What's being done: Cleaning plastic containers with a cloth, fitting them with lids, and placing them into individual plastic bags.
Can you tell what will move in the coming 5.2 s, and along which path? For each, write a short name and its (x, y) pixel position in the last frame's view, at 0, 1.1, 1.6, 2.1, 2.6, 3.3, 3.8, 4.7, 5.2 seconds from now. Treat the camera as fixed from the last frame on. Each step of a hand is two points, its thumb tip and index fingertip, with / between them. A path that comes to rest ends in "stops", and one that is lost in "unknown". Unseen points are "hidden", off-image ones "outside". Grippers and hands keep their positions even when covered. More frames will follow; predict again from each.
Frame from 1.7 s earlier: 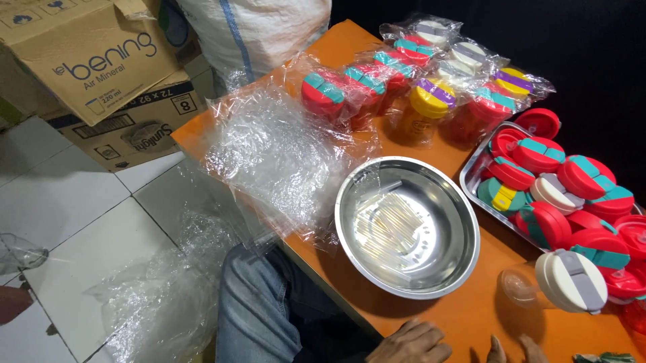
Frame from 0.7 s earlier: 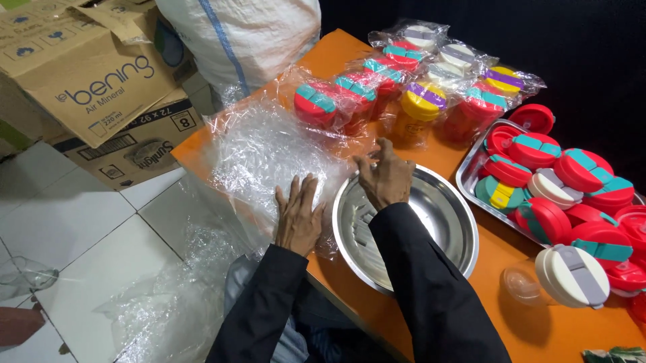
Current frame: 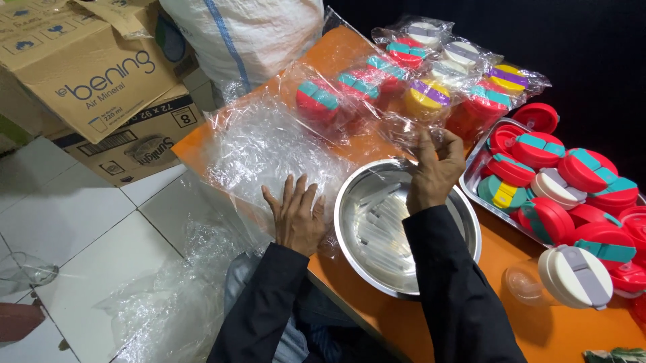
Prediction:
clear plastic bag: (358, 106) (457, 245) (459, 269) (470, 277) (477, 310) (506, 326) (533, 320) (478, 339) (485, 348)
left hand: (325, 197)/(316, 186) (412, 230)/(413, 227) (406, 225)/(407, 222) (441, 259)/(414, 225) (447, 294)/(431, 263) (443, 298)/(428, 266) (500, 358)/(507, 328) (453, 296)/(453, 288) (476, 315)/(473, 262)
right hand: (430, 129)/(440, 131) (550, 315)/(548, 320) (515, 340)/(510, 334) (507, 354)/(499, 349) (503, 353)/(489, 346) outside/(549, 351) outside outside/(497, 339) (527, 334)/(520, 323)

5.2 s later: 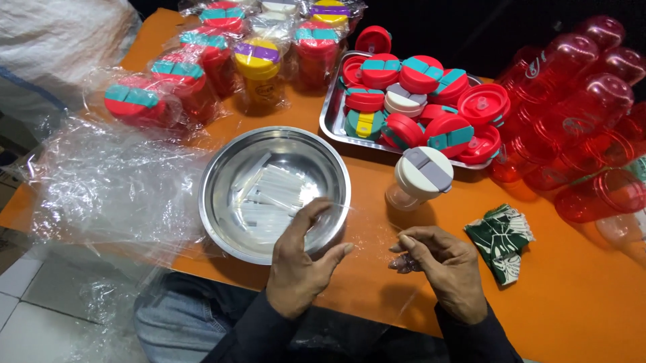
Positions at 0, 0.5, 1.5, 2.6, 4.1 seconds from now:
clear tumbler with white and grey lid: (418, 179) (418, 179) (418, 179) (489, 178) (412, 205)
clear plastic bag: (371, 272) (375, 284) (389, 283) (390, 288) (412, 244)
left hand: (352, 248)/(330, 204) (375, 249)/(380, 224) (371, 292)/(378, 297) (376, 249)/(367, 255) (426, 239)/(358, 152)
right hand: (404, 241)/(399, 234) (403, 245)/(394, 235) (405, 234)/(403, 231) (494, 182)/(531, 129) (402, 237)/(416, 159)

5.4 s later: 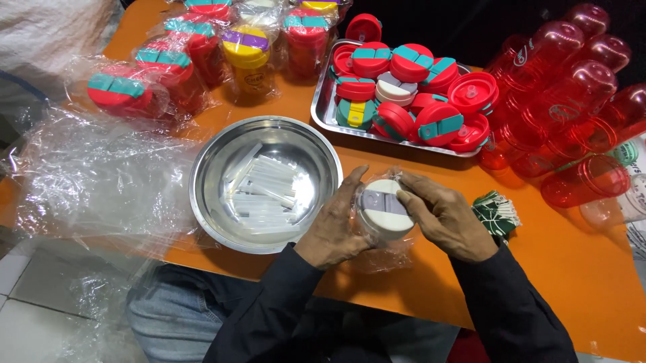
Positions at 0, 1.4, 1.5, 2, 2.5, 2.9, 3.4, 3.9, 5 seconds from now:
clear tumbler with white and grey lid: (386, 214) (387, 220) (388, 218) (390, 225) (386, 233) (384, 208) (386, 197) stops
clear plastic bag: (385, 222) (390, 224) (393, 224) (399, 221) (406, 202) (404, 182) stops
left hand: (391, 247)/(366, 164) (375, 216)/(365, 222) (374, 214)/(363, 220) (360, 205)/(352, 207) (363, 168)/(355, 187) (371, 142)/(358, 158) (385, 137)/(378, 136) (368, 112)/(370, 115) (372, 169)/(358, 159)
right hand: (401, 193)/(389, 173) (434, 208)/(430, 208) (441, 204)/(439, 206) (448, 193)/(453, 185) (461, 172)/(468, 151) (459, 151)/(474, 132) (463, 148)/(472, 118) (497, 152)/(494, 117) (479, 170)/(473, 168)

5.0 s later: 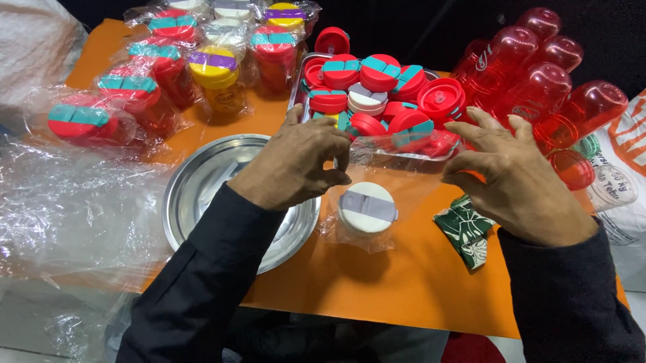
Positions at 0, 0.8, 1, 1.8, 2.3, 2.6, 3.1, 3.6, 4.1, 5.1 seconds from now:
clear plastic bag: (378, 192) (377, 196) (378, 196) (378, 197) (375, 197) (375, 200) (370, 203) (372, 216) (371, 220) (368, 221)
left hand: (348, 185)/(333, 177) (357, 250)/(335, 143) (357, 241)/(338, 151) (359, 231)/(357, 171) (353, 205)/(353, 179) (352, 195)/(351, 188) (337, 191)/(339, 190) (335, 177)/(329, 199) (341, 210)/(320, 190) (328, 223)/(323, 204)
right hand: (451, 179)/(445, 177) (361, 255)/(411, 181) (362, 238)/(411, 184) (387, 242)/(413, 173) (398, 206)/(406, 172) (398, 201)/(408, 173) (415, 209)/(413, 199) (442, 211)/(419, 218) (420, 216)/(436, 203) (405, 243)/(398, 237)

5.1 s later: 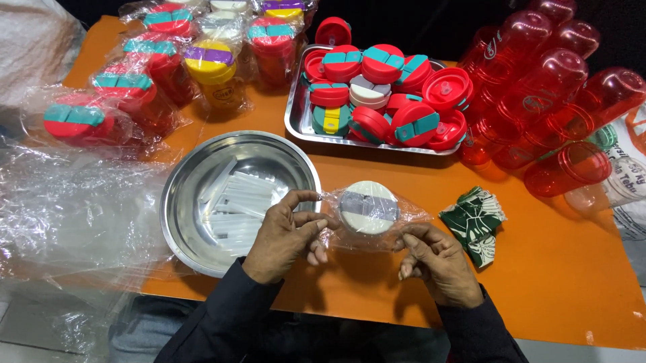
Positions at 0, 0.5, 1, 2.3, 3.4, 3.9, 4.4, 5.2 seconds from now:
clear tumbler with white and grey lid: (366, 212) (366, 212) (369, 214) (368, 206) (364, 197) (370, 217) (373, 224) (350, 138)
clear plastic bag: (369, 218) (369, 218) (371, 220) (372, 212) (360, 189) (368, 220) (367, 228) (342, 139)
left hand: (328, 221)/(323, 201) (335, 224)/(326, 224) (337, 233)/(328, 217) (337, 219)/(328, 209) (381, 229)/(345, 192) (351, 177)/(359, 186) (361, 157)/(364, 182) (264, 73)/(283, 84)
right hand: (408, 241)/(401, 234) (401, 248)/(390, 242) (395, 251)/(395, 239) (489, 222)/(495, 188) (345, 194)/(372, 167) (392, 229)/(399, 189) (388, 256)/(361, 186) (328, 155)/(348, 100)

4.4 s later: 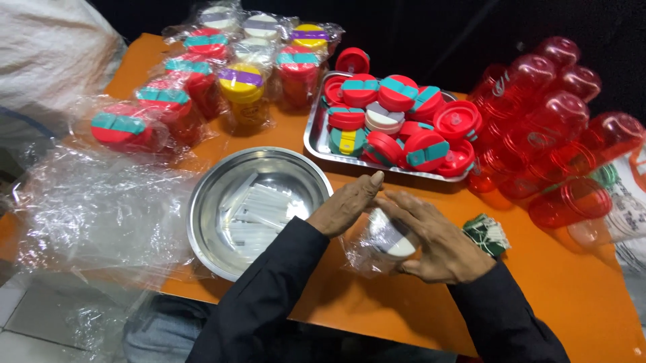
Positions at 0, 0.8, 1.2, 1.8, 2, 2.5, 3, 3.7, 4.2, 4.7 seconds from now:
clear tumbler with white and grey lid: (386, 237) (372, 153) (296, 91) (290, 103) (289, 103) (289, 104) (289, 103) (288, 102) (289, 108) (289, 108)
clear plastic bag: (380, 240) (364, 154) (293, 93) (289, 104) (288, 104) (288, 105) (288, 104) (287, 103) (289, 109) (289, 109)
left hand: (382, 172)/(381, 196) (301, 91)/(315, 102) (253, 85)/(257, 38) (267, 121)/(269, 83) (265, 119)/(269, 83) (265, 115)/(268, 80) (266, 111)/(272, 81) (260, 112)/(268, 71) (245, 138)/(249, 81) (347, 188)/(361, 163)
right hand: (399, 269)/(378, 199) (352, 168)/(374, 120) (278, 104)/(304, 71) (274, 116)/(296, 79) (276, 115)/(295, 78) (284, 123)/(298, 76) (282, 123)/(297, 76) (284, 134)/(305, 68) (328, 148)/(342, 91) (397, 205)/(405, 182)

